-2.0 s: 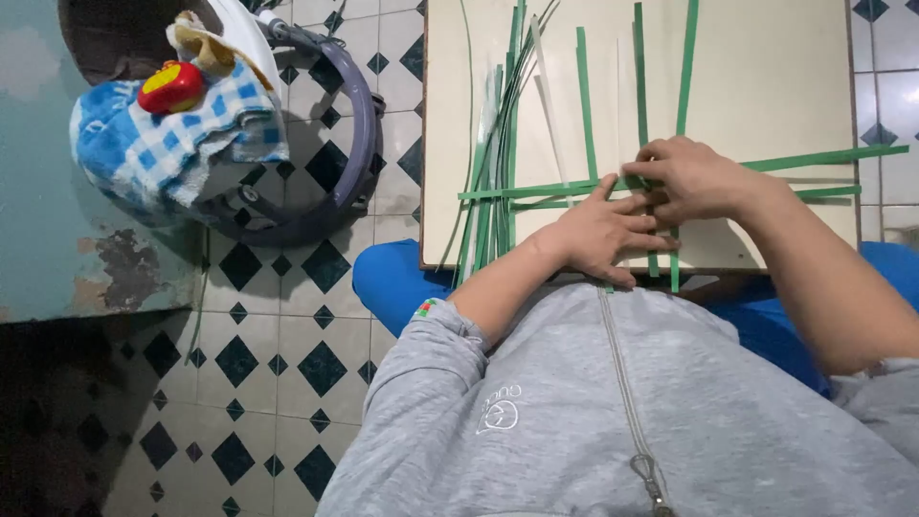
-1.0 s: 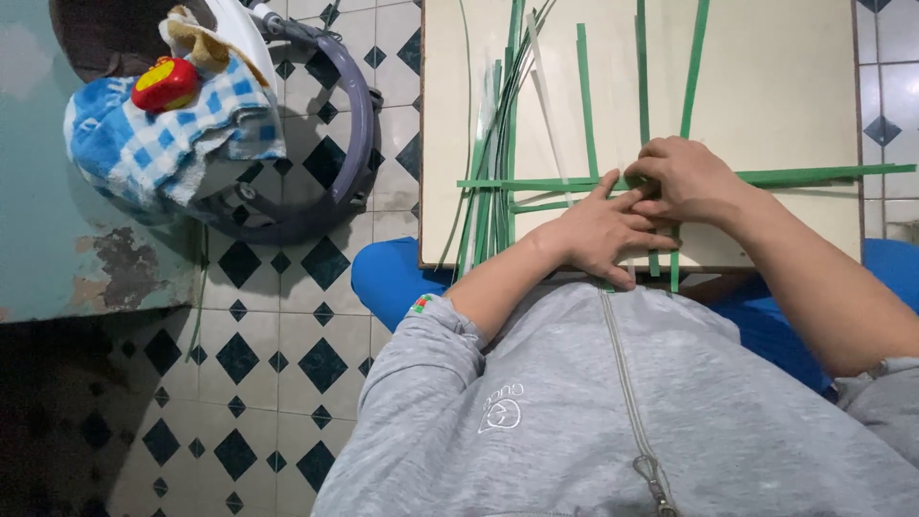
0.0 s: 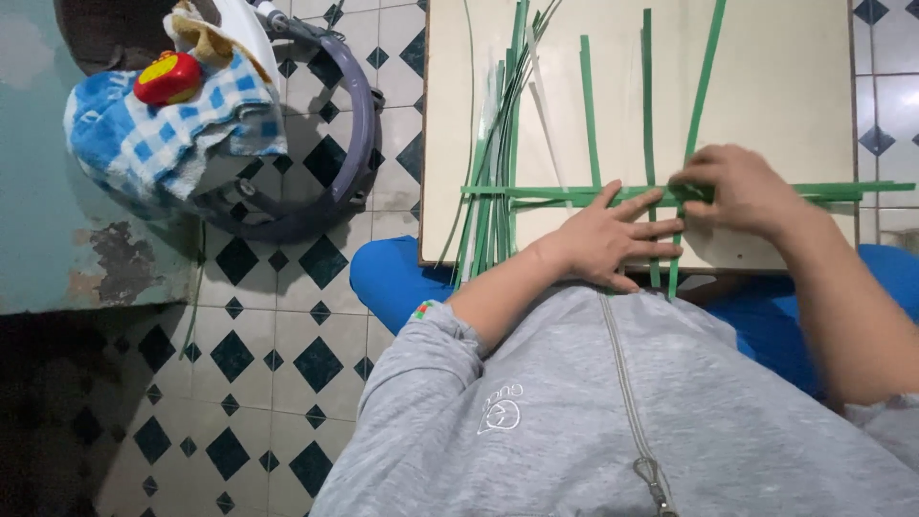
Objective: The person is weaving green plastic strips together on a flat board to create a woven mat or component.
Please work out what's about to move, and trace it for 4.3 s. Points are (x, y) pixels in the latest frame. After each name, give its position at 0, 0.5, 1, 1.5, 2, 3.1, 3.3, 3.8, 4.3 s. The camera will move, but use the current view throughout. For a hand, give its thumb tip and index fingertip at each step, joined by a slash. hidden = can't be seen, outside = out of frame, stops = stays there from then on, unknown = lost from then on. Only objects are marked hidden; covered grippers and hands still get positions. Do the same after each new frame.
white plastic strip: (551, 146) (551, 146) (575, 127) (568, 142) stops
left hand: (641, 298)/(684, 250) (644, 291)/(672, 248) (656, 293)/(632, 256) (644, 291)/(677, 254) stops
right hand: (681, 210)/(672, 181) (550, 184)/(537, 177) (566, 179)/(558, 150) (619, 145)/(632, 159) (624, 152)/(629, 127) (649, 117)/(653, 105) (687, 129)/(700, 114) (683, 132)/(680, 101) (713, 194)/(700, 174)

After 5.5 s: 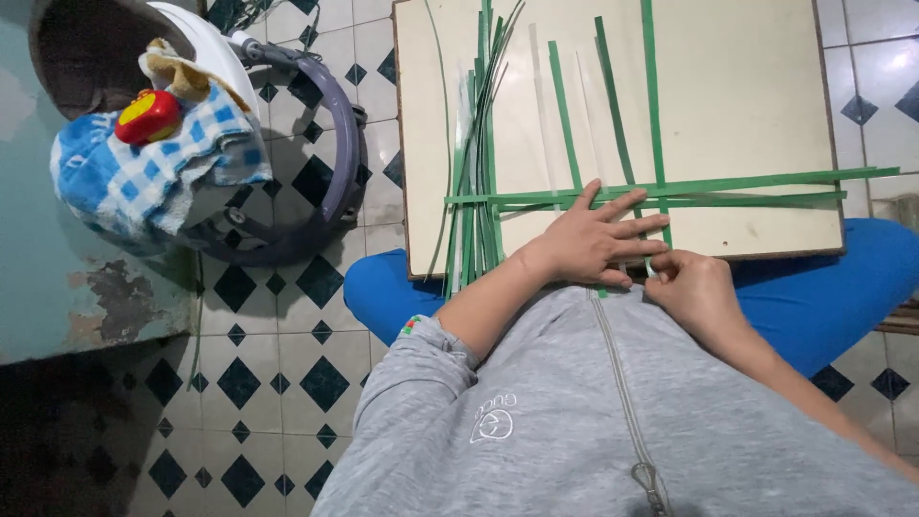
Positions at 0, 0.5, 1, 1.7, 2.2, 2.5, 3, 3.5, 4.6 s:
left hand: (631, 287)/(666, 247) (633, 289)/(667, 245) (633, 290)/(665, 248) (633, 292)/(666, 247) (637, 287)/(660, 250) (642, 291)/(621, 267) (627, 289)/(660, 249) (628, 291)/(662, 249) (629, 292)/(614, 258)
right hand: (643, 281)/(658, 268) (686, 220)/(681, 197) (675, 204)/(668, 180) (670, 201)/(664, 167) (542, 209)/(532, 183) (536, 219)/(519, 200) (618, 175)/(612, 148) (675, 204)/(666, 180) (563, 205)/(557, 190)

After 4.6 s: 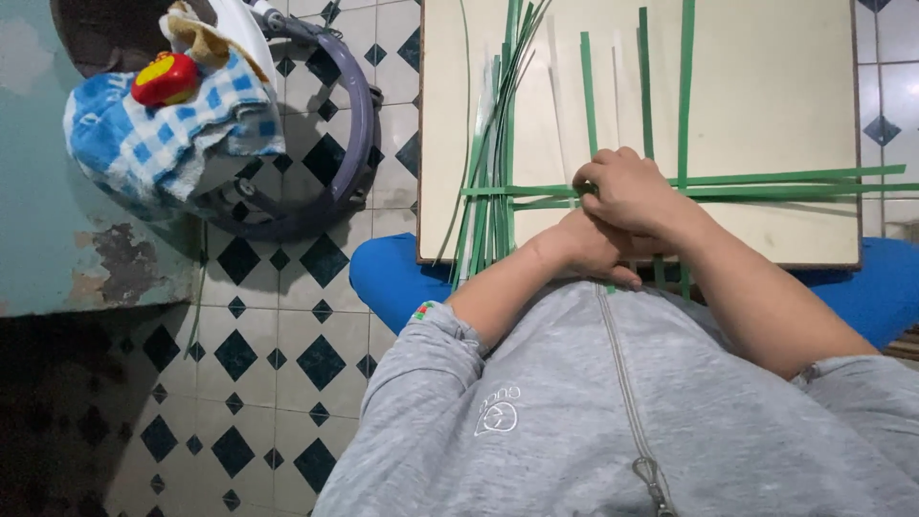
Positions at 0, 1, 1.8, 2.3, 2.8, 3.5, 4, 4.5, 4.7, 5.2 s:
long green plastic strip: (692, 191) (693, 180) (681, 181) (637, 176) stops
left hand: (647, 291)/(633, 256) (643, 292)/(683, 250) (641, 294)/(683, 252) (652, 294)/(638, 259) (654, 292)/(633, 260) (646, 295)/(670, 253) (643, 287)/(681, 249) (643, 292)/(685, 250) (643, 290)/(684, 248) (660, 274)/(662, 255)
right hand: (586, 199)/(580, 183) (692, 166)/(693, 168) (691, 204)/(691, 185) (564, 192)/(552, 170) (552, 207)/(553, 157) (579, 190)/(582, 143) (613, 177)/(634, 131) (657, 171)/(671, 126) (633, 145)/(640, 99) (481, 156)/(485, 154)

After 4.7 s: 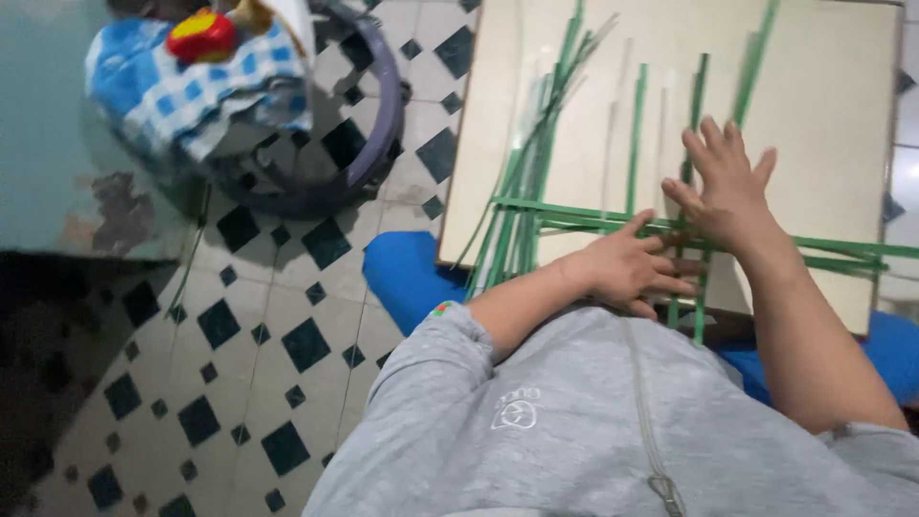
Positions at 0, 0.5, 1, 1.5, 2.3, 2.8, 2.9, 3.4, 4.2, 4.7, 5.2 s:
long green plastic strip: hidden (519, 173) (513, 167) (507, 169) (875, 192) (880, 218) (878, 223) (886, 198) (844, 200) (826, 192) (812, 171)
left hand: (655, 323)/(701, 289) (675, 310)/(677, 291) (671, 320)/(668, 283) (662, 316)/(697, 292) stops
right hand: (668, 181)/(681, 137) (512, 167)/(517, 165) (507, 158)/(516, 163) (507, 157)/(506, 153) (874, 203)/(883, 207) (877, 211)/(887, 214) (874, 214)/(884, 220) (833, 178)/(835, 189) (740, 155)/(737, 145) (682, 135)/(687, 132) (644, 143)/(645, 145)

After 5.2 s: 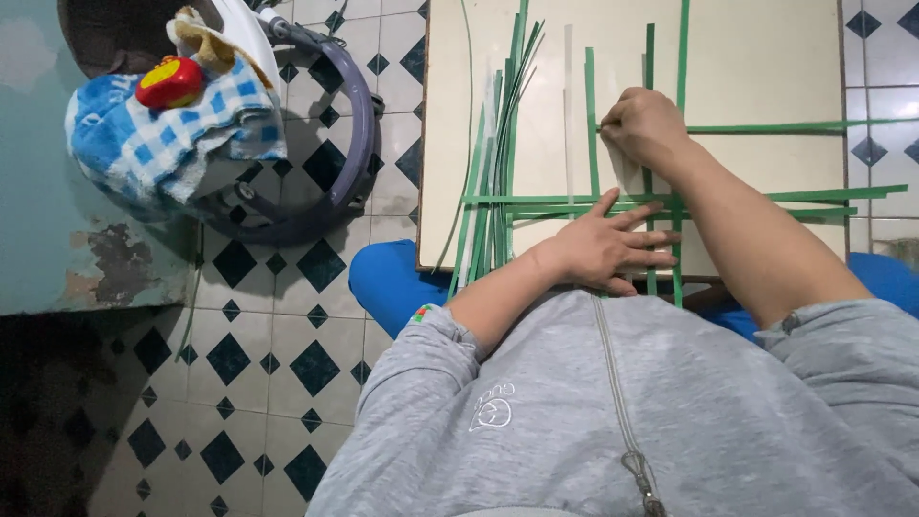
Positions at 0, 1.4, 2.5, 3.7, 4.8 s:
long green plastic strip: (768, 129) (772, 145) (749, 124) (720, 66) (705, 128)
right hand: (604, 126)/(605, 127) (729, 143)/(723, 145) (594, 161)/(588, 155) (591, 178)/(586, 169) (637, 138)/(625, 131)

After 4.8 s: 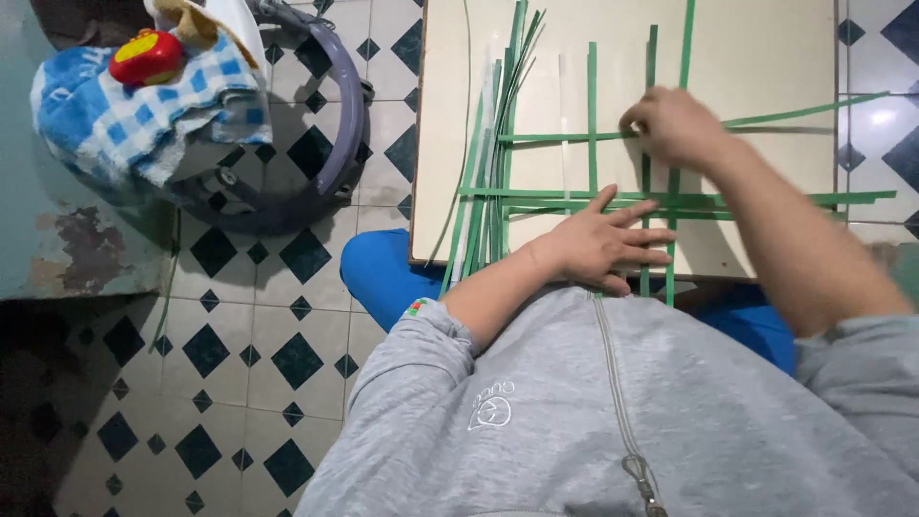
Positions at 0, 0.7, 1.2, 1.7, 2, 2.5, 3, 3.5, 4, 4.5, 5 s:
long green plastic strip: (704, 126) (692, 187) (691, 193) (693, 190) (694, 187) (692, 197) stops
long bright green plastic strip: (679, 144) (679, 144) (679, 144) (679, 144) (679, 144) (705, 149) (702, 159) (668, 160) (666, 159) (664, 159) (672, 168)
right hand: (635, 134)/(623, 126) (650, 181)/(619, 183) (702, 182)/(683, 177) (639, 202)/(625, 177) (600, 208)/(585, 185) (678, 217)/(662, 192) (704, 174)/(702, 158) (729, 187)/(727, 173) (686, 295)/(692, 260) (658, 306)/(652, 288) (687, 243)/(685, 211)

